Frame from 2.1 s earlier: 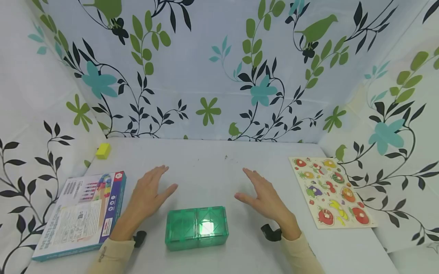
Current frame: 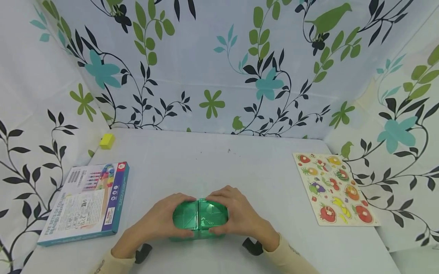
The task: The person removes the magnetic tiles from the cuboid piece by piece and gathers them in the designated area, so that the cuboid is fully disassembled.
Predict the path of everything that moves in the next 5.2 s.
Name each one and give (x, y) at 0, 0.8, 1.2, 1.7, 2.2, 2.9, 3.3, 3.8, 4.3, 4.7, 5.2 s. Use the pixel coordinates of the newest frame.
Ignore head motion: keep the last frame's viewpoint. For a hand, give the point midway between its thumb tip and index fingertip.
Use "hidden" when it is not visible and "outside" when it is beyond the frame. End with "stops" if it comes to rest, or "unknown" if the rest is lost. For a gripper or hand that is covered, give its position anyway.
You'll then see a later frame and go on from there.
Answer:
green square magnetic tile: (213, 214) (236, 158) (231, 148) (228, 149) (226, 148) stops
green square magnetic tile: hidden (225, 215) (225, 215) (225, 215) (225, 215) (225, 215) (225, 215) (225, 215) (225, 216) (225, 216) (234, 211)
right hand: (204, 216) (230, 159) (224, 148) (221, 148) (219, 150) (221, 155) (218, 184) (220, 215) (220, 216) (220, 217) (230, 207)

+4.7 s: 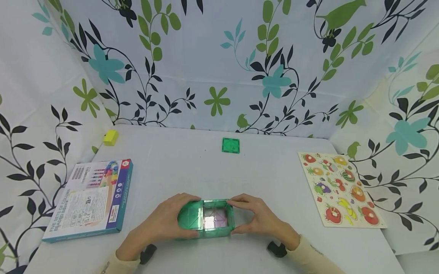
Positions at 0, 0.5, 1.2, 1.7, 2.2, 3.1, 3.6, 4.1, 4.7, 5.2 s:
green square magnetic tile: (231, 216) (240, 211) (265, 155) (261, 149) stops
green square magnetic tile: (217, 232) (217, 232) (217, 232) (217, 232) (217, 232) (217, 232) (217, 232) (217, 232) (216, 231) (238, 214)
right hand: (226, 217) (235, 207) (258, 155) (253, 148) (247, 149) (246, 149) (228, 186) (210, 232) (209, 230) (232, 210)

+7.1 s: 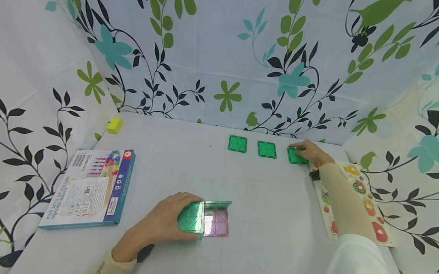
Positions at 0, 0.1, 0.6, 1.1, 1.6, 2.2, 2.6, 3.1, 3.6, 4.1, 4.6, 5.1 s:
green square magnetic tile: (217, 204) (217, 204) (217, 204) (217, 204) (217, 204) (219, 204) (220, 205) (220, 203) (241, 177) (238, 172) stops
right hand: (289, 149) (288, 148) (287, 155) (286, 152) (266, 153) (215, 204) (210, 205) (213, 202) (236, 170) (232, 162) (230, 164) (229, 170)

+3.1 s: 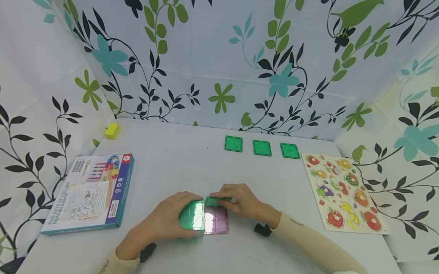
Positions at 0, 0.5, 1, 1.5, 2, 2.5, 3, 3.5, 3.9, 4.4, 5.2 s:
green square magnetic tile: (218, 201) (237, 175) (234, 171) stops
pink square magnetic tile: (216, 220) (216, 220) (216, 220) (216, 220) (216, 220) (216, 220) (216, 220) (216, 221) (216, 221) (230, 209) (264, 174)
right hand: (211, 200) (232, 168) (228, 161) (227, 163) (226, 169) (225, 170) (221, 179) (206, 220) (207, 222) (223, 209) (256, 173)

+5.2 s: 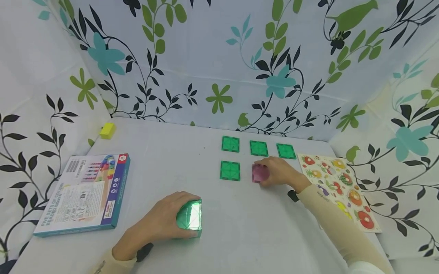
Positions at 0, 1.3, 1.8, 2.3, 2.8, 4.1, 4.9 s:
green square magnetic tile: (188, 215) (188, 215) (188, 215) (185, 215) (186, 215) (263, 174) (297, 177)
left hand: (196, 215) (197, 214) (194, 213) (181, 215) stops
right hand: (253, 173) (225, 183) (194, 210) (181, 219) (181, 217) (259, 174) (291, 175)

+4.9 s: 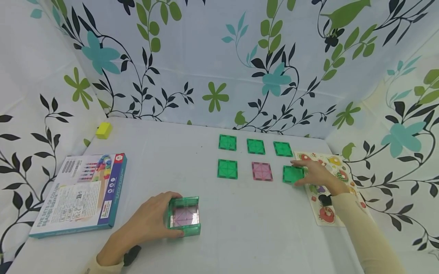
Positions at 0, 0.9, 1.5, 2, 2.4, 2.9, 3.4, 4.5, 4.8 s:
green square magnetic tile: (187, 231) (187, 231) (187, 231) (185, 230) (184, 231) (187, 229) (208, 209) (226, 206) (227, 206)
left hand: (180, 215) (180, 215) (181, 214) (177, 208) (174, 201) stops
right hand: (287, 173) (280, 173) (209, 201) (183, 225) (177, 229) (180, 225) (202, 203) (219, 196) (219, 197)

